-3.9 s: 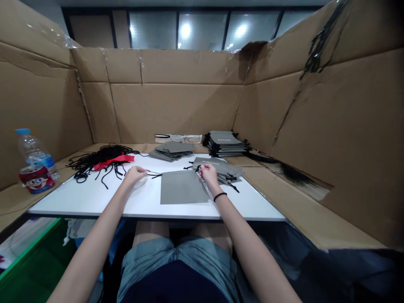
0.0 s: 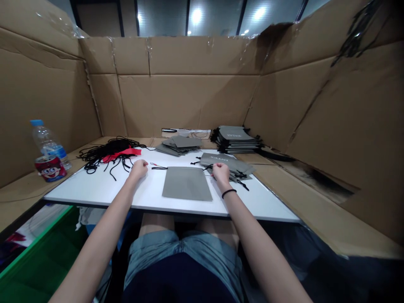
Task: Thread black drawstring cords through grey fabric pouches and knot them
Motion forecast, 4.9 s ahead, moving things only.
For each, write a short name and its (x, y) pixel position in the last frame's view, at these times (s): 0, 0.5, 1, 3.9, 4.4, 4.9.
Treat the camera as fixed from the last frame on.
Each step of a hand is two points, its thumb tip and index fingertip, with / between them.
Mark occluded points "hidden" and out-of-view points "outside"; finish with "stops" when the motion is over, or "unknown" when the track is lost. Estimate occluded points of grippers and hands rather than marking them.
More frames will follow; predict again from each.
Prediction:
grey fabric pouch with black drawstring: (186, 183) (187, 183) (185, 183) (176, 184) stops

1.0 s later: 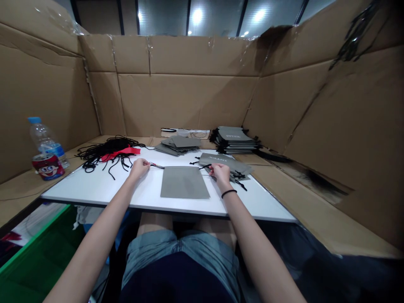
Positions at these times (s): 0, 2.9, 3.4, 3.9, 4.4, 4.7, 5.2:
grey fabric pouch with black drawstring: (184, 183) (175, 183) stops

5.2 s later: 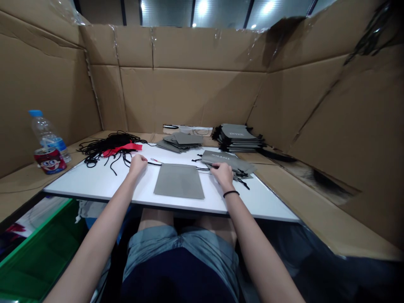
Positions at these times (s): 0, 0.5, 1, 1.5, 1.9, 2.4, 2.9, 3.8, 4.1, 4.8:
right hand: (214, 170)/(211, 166) (213, 166)/(211, 169) (212, 169)/(210, 168) (207, 167)/(205, 168) (213, 168)/(213, 165) (216, 167)/(214, 166) (207, 172)/(208, 173) (201, 171)/(200, 171) (202, 169)/(201, 171) (209, 168)/(206, 170)

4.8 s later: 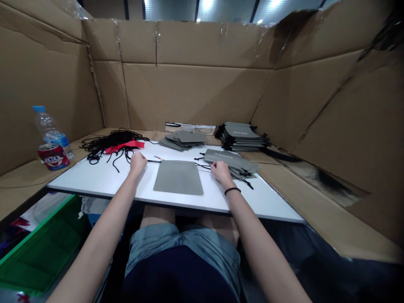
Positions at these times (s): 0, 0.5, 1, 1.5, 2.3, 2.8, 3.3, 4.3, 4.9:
left hand: (143, 162)/(146, 161) (143, 162)/(146, 160) (143, 162)/(146, 160) (143, 162)/(146, 161) (143, 162)/(146, 161) (143, 162)/(146, 161) (143, 162)/(147, 161) (147, 160)/(149, 158) (151, 158)/(151, 156)
right hand: (212, 166)/(209, 168) (208, 169)/(208, 168) (210, 164)/(208, 162) (218, 167)/(214, 164) (212, 163)/(210, 161) (218, 164)/(213, 162) (218, 163)/(212, 161) (213, 162)/(214, 160) (223, 163)/(224, 160)

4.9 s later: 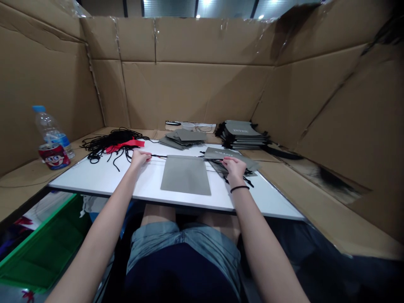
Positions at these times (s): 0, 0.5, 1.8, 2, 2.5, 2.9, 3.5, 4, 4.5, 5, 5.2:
grey fabric pouch with black drawstring: (186, 175) (195, 177) (211, 176) (211, 176) (212, 176) (212, 176) (212, 175) (207, 176) (196, 174) (201, 180) (201, 181)
left hand: (151, 157)/(152, 155) (158, 150)/(157, 148) (168, 148)/(168, 148) (173, 152)/(173, 154) (172, 160)/(172, 159) (174, 158)/(174, 162) (173, 159)/(175, 159) (180, 158)/(180, 153) (180, 156)/(179, 147) (176, 158)/(180, 156) (174, 159)/(178, 158)
right hand: (223, 161)/(225, 158) (234, 158)/(235, 157) (180, 154)/(178, 155) (179, 154)/(177, 155) (180, 155)/(178, 156) (180, 155)/(178, 157) (180, 154)/(179, 157) (178, 156)/(178, 163) (180, 154)/(176, 150) (177, 157)/(178, 162) (178, 157)/(180, 164)

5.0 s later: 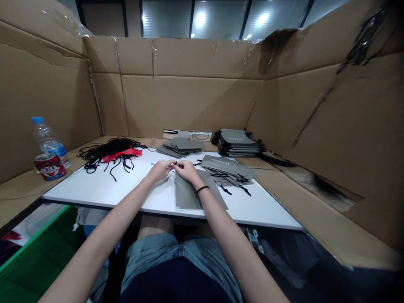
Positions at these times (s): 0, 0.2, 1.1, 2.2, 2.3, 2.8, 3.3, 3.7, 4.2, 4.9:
left hand: (173, 167)/(177, 164) (171, 168)/(175, 167) (174, 168)/(175, 170) (174, 165)/(169, 160) (174, 165)/(168, 160) (173, 162)/(167, 158) (175, 163)/(174, 161) (175, 165)/(174, 161) (174, 166)/(171, 164) (175, 165)/(175, 165)

